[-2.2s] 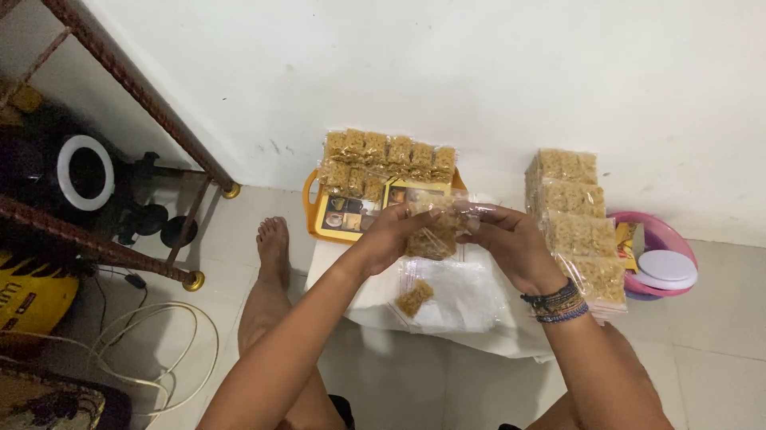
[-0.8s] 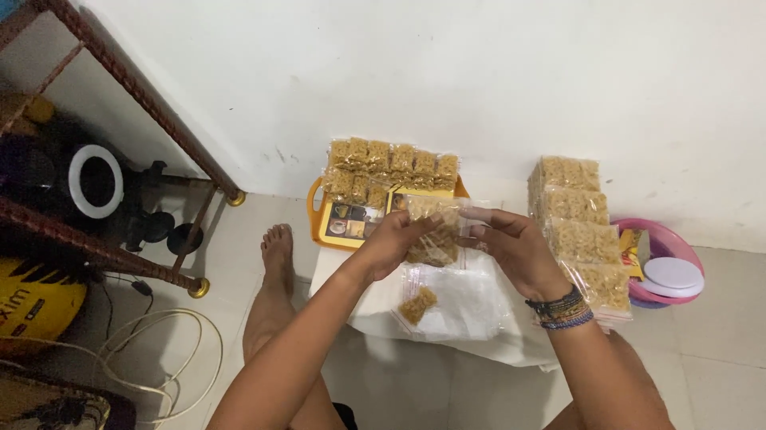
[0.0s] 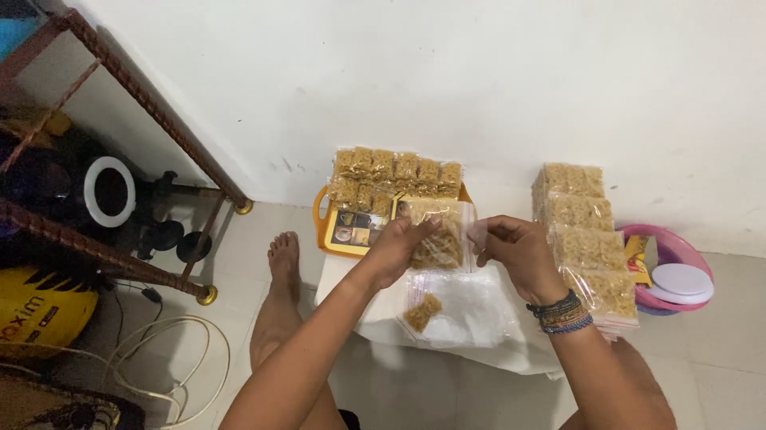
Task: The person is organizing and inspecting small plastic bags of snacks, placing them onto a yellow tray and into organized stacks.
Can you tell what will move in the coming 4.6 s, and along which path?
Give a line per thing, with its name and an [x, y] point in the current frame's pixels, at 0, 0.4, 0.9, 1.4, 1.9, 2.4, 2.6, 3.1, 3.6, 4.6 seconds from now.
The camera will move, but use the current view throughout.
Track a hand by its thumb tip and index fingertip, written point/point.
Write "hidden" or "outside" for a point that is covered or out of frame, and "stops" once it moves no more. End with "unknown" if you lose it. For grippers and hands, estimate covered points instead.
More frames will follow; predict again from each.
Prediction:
clear zip bag filled with snack packets: [439, 235] [439, 238] [441, 238] [442, 239] [444, 242] [440, 235] [441, 227] [443, 228] [454, 227] [453, 249]
left hand: [438, 218]/[433, 233] [443, 216]/[429, 237] [435, 215]/[436, 227] [438, 212]/[423, 232] [434, 214]/[434, 226] [441, 224]/[433, 230] [428, 215]/[424, 222] [436, 216]/[434, 227] [449, 228]/[446, 223] [436, 231]/[436, 226]
right hand: [478, 239]/[473, 230] [475, 234]/[471, 228] [477, 230]/[475, 226] [475, 229]/[474, 223] [476, 231]/[474, 227] [498, 218]/[493, 207] [515, 206]/[511, 199] [469, 224]/[459, 222] [487, 218]/[476, 217] [469, 231]/[467, 228]

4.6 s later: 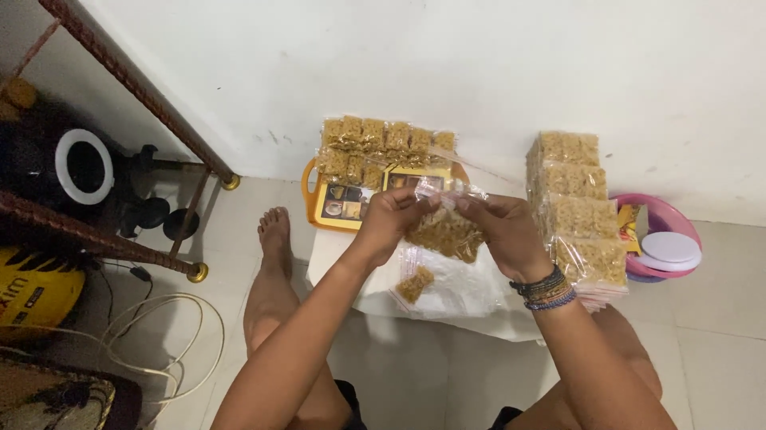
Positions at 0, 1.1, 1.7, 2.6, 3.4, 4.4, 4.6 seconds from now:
clear zip bag filled with snack packets: [446, 223] [450, 228] [452, 229] [455, 210] [464, 192] [443, 207] [446, 209]
left hand: [429, 205]/[429, 200] [418, 193]/[423, 182] [405, 194]/[416, 193] [447, 238]/[469, 240] [437, 208]/[431, 212] [432, 217]/[420, 192] [439, 221]/[428, 195]
right hand: [463, 204]/[461, 201] [493, 201]/[484, 188] [507, 206]/[490, 205] [475, 200]/[474, 223] [491, 196]/[493, 187] [468, 207]/[474, 213] [467, 206]/[476, 215]

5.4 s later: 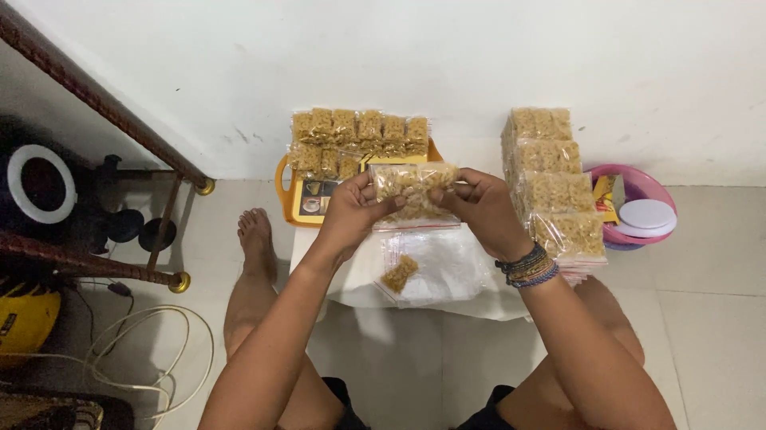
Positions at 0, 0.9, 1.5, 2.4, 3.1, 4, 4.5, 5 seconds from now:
clear zip bag filled with snack packets: [413, 193] [409, 204] [406, 202] [412, 192] [420, 197] [543, 120] [537, 124] [524, 123]
left hand: [406, 203]/[398, 179] [398, 193]/[392, 185] [396, 187]/[390, 178] [410, 205]/[400, 193] [396, 213]/[392, 199] [397, 197]/[393, 184] [397, 201]/[391, 188] [341, 175]/[340, 164]
right hand: [432, 197]/[434, 182] [431, 206]/[432, 191] [429, 204]/[432, 194] [437, 200]/[442, 188] [446, 200]/[453, 194] [568, 120]/[576, 111] [560, 122]/[574, 112] [527, 125]/[539, 112]

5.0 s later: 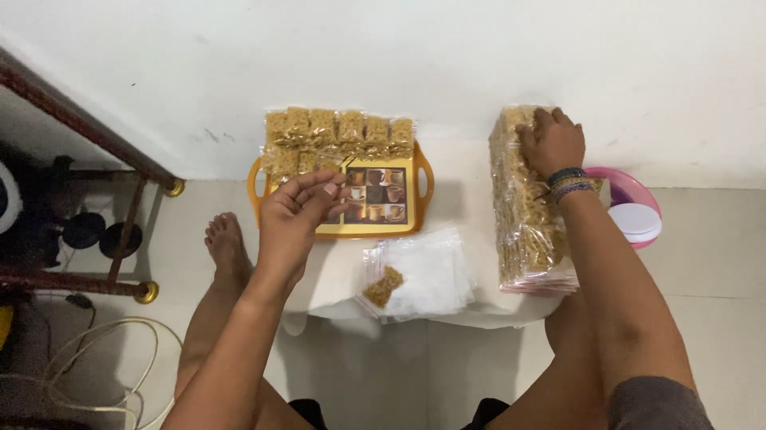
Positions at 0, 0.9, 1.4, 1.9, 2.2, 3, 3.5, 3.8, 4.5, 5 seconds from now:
clear zip bag filled with snack packets: [524, 127] [538, 120] stops
clear empty zip bag: hidden [424, 270] [424, 266] [422, 187] [398, 193] [394, 196] [357, 156] [312, 144] [337, 148] [352, 172]
small snack packet: [327, 166] [327, 166] [327, 166] [327, 166] [327, 166] [327, 166] hidden hidden hidden [460, 171]
small snack packet: [383, 287] [400, 266] [403, 271] [396, 271] stops
left hand: [332, 189]/[330, 174] [400, 298]/[391, 286] [401, 292]/[392, 283] [416, 244]/[387, 212] [398, 205]/[399, 200] [405, 214]/[392, 203] [349, 172]/[343, 163] [284, 145]/[283, 142] [324, 169]/[315, 152] [358, 187]/[348, 170]
right hand: [526, 127]/[538, 114] [426, 261]/[429, 253] [425, 244]/[423, 238] [448, 186]/[444, 186] [431, 200]/[428, 194] [426, 209]/[431, 207] [447, 139]/[443, 152] [343, 173]/[340, 162] [365, 168]/[364, 167] [457, 164]/[462, 166]

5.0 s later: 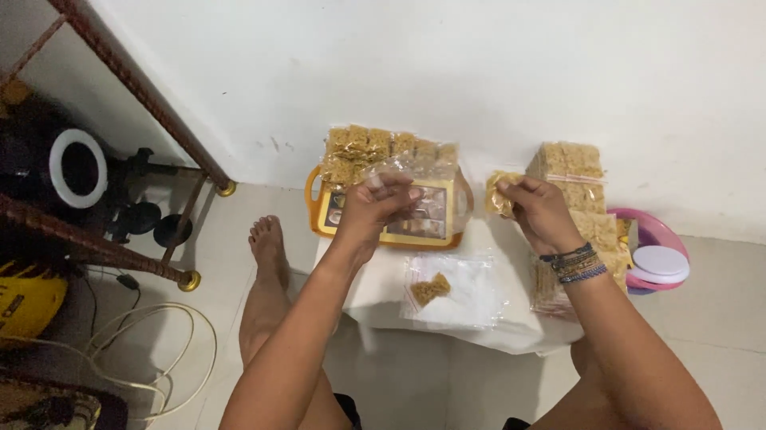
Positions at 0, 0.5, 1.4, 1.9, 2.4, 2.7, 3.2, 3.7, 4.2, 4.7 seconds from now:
clear empty zip bag: [413, 183] [424, 196] [430, 199] [429, 203] [431, 202] [436, 204] [448, 219] [454, 200] [450, 201] [447, 202]
small snack packet: [503, 193] [503, 194] [486, 204] [471, 210] [470, 205] [458, 214] [451, 226] [456, 216] stops
left hand: [418, 196]/[408, 182] [426, 203]/[420, 187] [424, 203]/[424, 187] [428, 206]/[422, 190] [425, 204]/[420, 192] [433, 207]/[431, 200] [439, 208]/[440, 202] [444, 224]/[443, 219] [442, 228]/[439, 222] [447, 223]/[442, 220]
right hand: [500, 188]/[504, 191] [498, 203]/[507, 191] [488, 203]/[493, 194] [477, 210]/[481, 199] [478, 207]/[477, 196] [474, 213]/[470, 204] [460, 227]/[458, 208] [473, 212]/[467, 202] [472, 223]/[472, 204] [472, 230]/[474, 211]

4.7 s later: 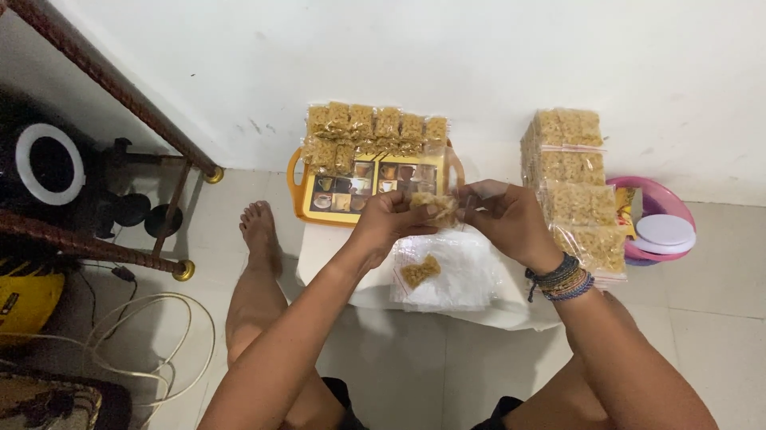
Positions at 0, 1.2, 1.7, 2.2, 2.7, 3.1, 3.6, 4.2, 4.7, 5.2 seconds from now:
clear empty zip bag: [431, 185] [426, 179] [290, 85] [297, 82] [334, 98] [354, 112] [377, 135] [422, 157] [411, 153] [406, 152]
small snack packet: [434, 208] [424, 205] [295, 133] [297, 135] [333, 142] [352, 156] [370, 168] [405, 184] [396, 179] [391, 176]
small snack packet: [343, 158] [343, 158] [364, 162] [384, 166] [405, 170] [464, 184] [474, 188] [496, 189] [500, 185] [504, 183]
left hand: [432, 208]/[428, 205] [423, 209]/[420, 197] [301, 141]/[295, 139] [307, 143]/[299, 140] [339, 153]/[332, 149] [358, 169]/[348, 162] [375, 180]/[365, 172] [413, 197]/[407, 185] [407, 188]/[399, 181] [401, 189]/[393, 180]
right hand: [459, 215]/[461, 194] [459, 198]/[461, 183] [364, 176]/[359, 162] [339, 177]/[340, 166] [408, 175]/[418, 174] [466, 191]/[473, 175] [480, 190]/[488, 167] [499, 175]/[506, 178] [505, 173]/[509, 176] [496, 175]/[504, 171]

